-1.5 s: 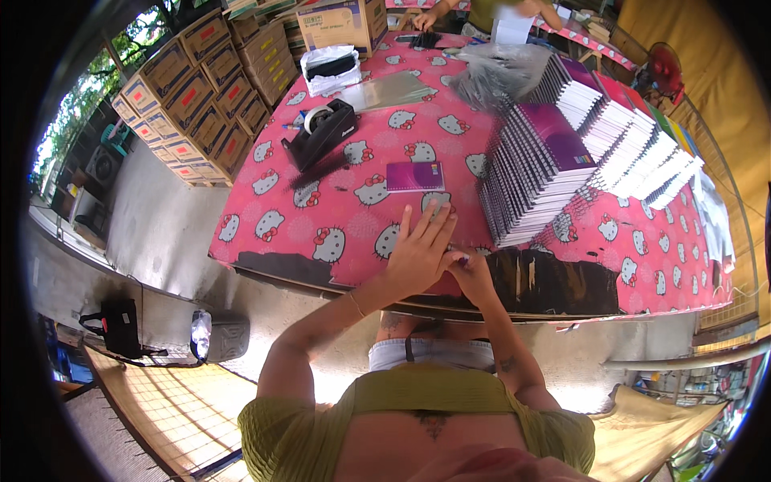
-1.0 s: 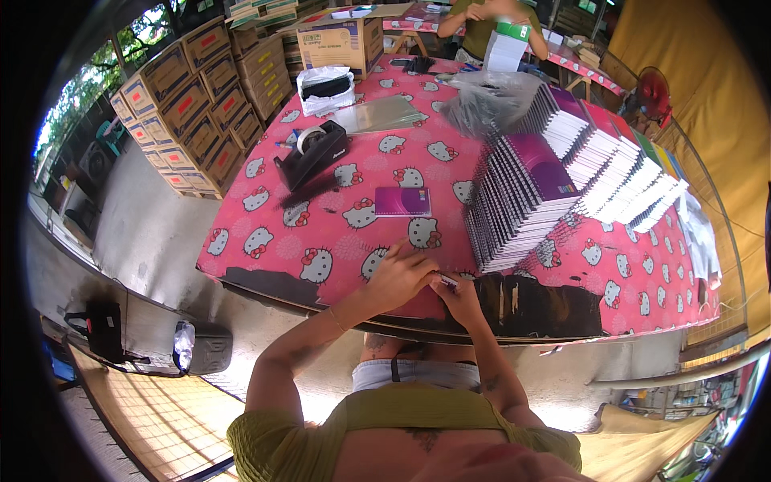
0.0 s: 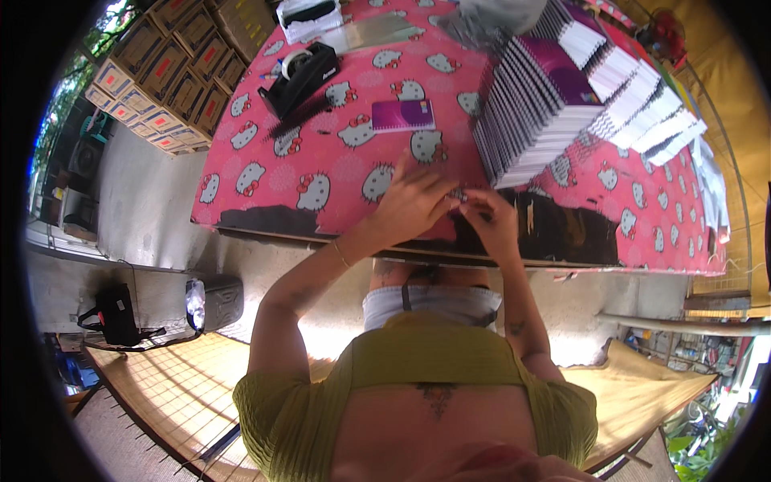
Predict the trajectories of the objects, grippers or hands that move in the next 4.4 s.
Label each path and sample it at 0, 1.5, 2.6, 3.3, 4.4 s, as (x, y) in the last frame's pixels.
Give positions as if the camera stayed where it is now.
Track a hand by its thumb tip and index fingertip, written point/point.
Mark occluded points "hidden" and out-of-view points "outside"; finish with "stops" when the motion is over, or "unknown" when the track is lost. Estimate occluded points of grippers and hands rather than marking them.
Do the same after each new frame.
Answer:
purple spiral notebook: (451, 198) (573, 69) (565, 68) stops
purple spiral notebook: (402, 114) (402, 114) (427, 196) (424, 191) (425, 187)
black spiral binding coil: hidden hidden (295, 116) (382, 178) (370, 170)
left hand: (450, 199)/(453, 186) (561, 37)/(552, 12) (322, 110)/(312, 99) (387, 189)/(388, 184) (379, 174)/(371, 177)
right hand: (464, 208)/(466, 193) (599, 74)/(599, 54) (452, 200)/(451, 180) (433, 191)/(440, 179) (437, 192)/(436, 179)

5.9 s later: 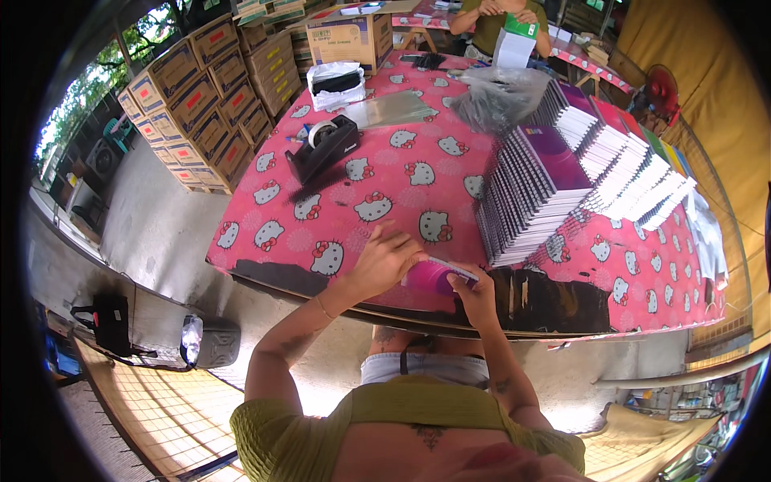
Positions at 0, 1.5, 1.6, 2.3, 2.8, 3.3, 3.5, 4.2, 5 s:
purple spiral notebook: (436, 276) (442, 277) (441, 278) (438, 281) (439, 277) (452, 273) (449, 276) (446, 269) (428, 268)
black spiral binding coil: (416, 254) (433, 265) (432, 264) (432, 267) (436, 260) (450, 259) (450, 265) (443, 255) (425, 254)
left hand: (422, 258)/(415, 251) (431, 268)/(428, 258) (429, 270)/(425, 260) (427, 273)/(426, 264) (430, 264)/(428, 254) (448, 280)/(444, 243) (449, 297)/(443, 253) (463, 305)/(457, 259) (450, 307)/(444, 262)
right hand: (449, 277)/(448, 266) (450, 278)/(448, 266) (450, 279)/(448, 267) (446, 281)/(445, 270) (448, 277)/(448, 265) (456, 275)/(457, 263) (457, 276)/(459, 262) (452, 279)/(461, 254) (441, 280)/(439, 266)

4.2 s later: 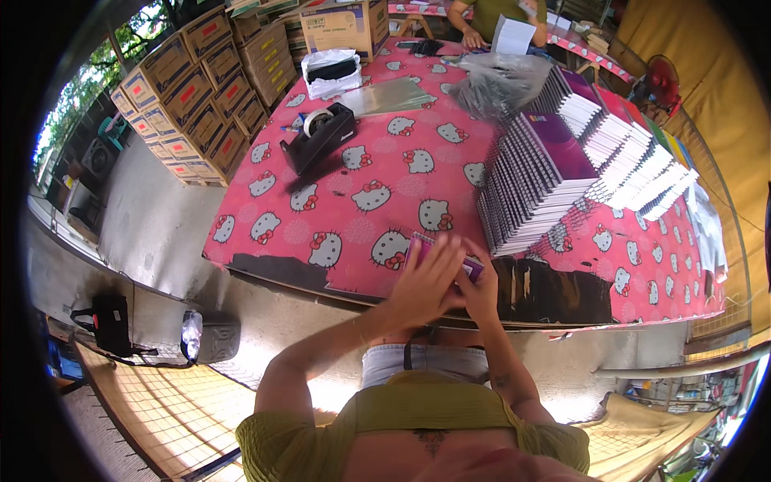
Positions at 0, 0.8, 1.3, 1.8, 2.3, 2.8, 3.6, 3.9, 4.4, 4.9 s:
purple spiral notebook: (447, 259) (428, 257) (438, 269) (435, 268) (449, 296) (479, 313) (484, 302) (440, 288) (431, 269) (425, 273)
black spiral binding coil: (443, 245) (426, 244) hidden hidden hidden hidden hidden hidden hidden hidden
left hand: (465, 297)/(458, 248) (452, 298)/(445, 252) (444, 270)/(443, 249) (444, 269)/(444, 257) (468, 294)/(473, 281) (504, 311)/(511, 300) (508, 293)/(510, 283) (463, 270)/(462, 261) (449, 257)/(448, 245) (434, 248)/(434, 237)
right hand: (453, 269)/(462, 244) (442, 270)/(439, 256) (435, 271)/(434, 257) (431, 276)/(432, 263) (481, 292)/(475, 288) (513, 307)/(511, 305) (514, 299)/(516, 283) (500, 316)/(495, 301) (478, 364)/(479, 357) (441, 353)/(440, 340)

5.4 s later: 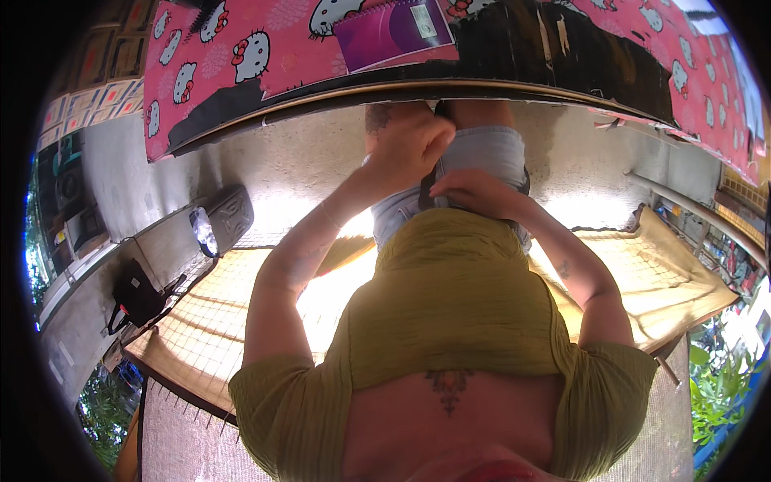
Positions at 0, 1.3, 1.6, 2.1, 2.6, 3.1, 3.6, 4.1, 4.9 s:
purple spiral notebook: (393, 33) hidden hidden hidden outside outside outside hidden hidden
blue-handled cutting pliers: hidden hidden hidden outside outside (157, 26) (169, 35) outside outside

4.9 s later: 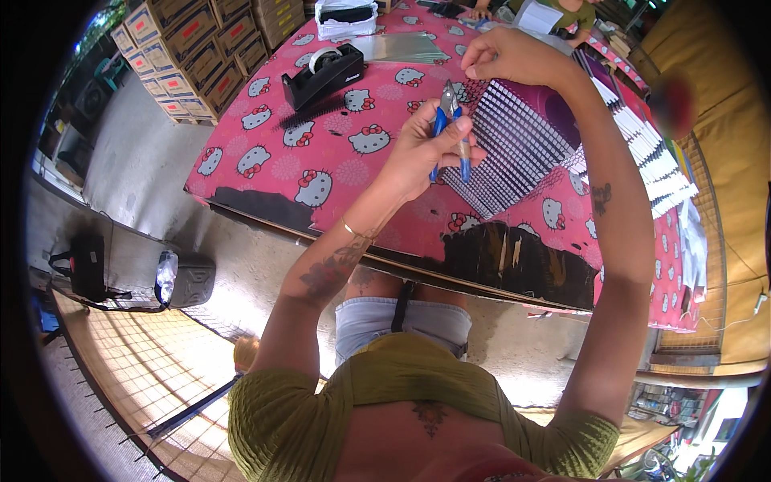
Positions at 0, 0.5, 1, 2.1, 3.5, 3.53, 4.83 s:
blue-handled cutting pliers: (451, 130) (485, 127) (483, 140) (486, 144) (477, 156) stops
left hand: (465, 119)/(468, 115) (484, 104)/(497, 122) (477, 123)/(492, 127) (485, 120)/(493, 134) (476, 133)/(486, 146) (475, 131)/(484, 144) (472, 136)/(479, 148)
right hand: (471, 74)/(469, 68) (475, 67)/(475, 67) (478, 62)/(477, 58) (468, 62)/(466, 57) (462, 78)/(466, 74) (462, 79)/(466, 75) (463, 97)/(465, 91)

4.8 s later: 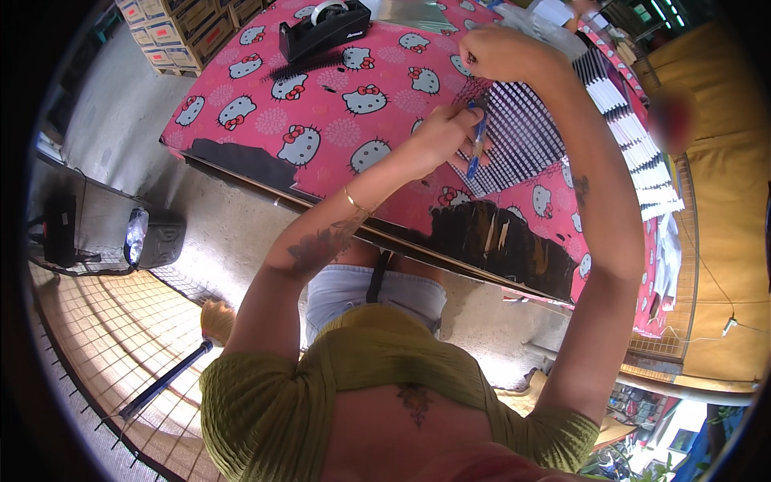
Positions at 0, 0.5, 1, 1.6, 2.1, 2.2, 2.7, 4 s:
blue-handled cutting pliers: (477, 133) (472, 139) (468, 146) (465, 156) (461, 158) (463, 160) (458, 164) (452, 167)
left hand: (482, 111)/(485, 125) (479, 115)/(481, 129) (476, 124)/(477, 137) (474, 134)/(475, 144) (473, 134)/(473, 145) (470, 134)/(472, 144) (464, 138)/(467, 149) (459, 143)/(461, 151)
right hand: (475, 70)/(479, 65) (478, 66)/(477, 65) (468, 69)/(464, 64) (481, 86)/(473, 78) (472, 88)/(466, 81) (470, 91)/(464, 83) (469, 93)/(461, 84) (465, 101)/(455, 93)

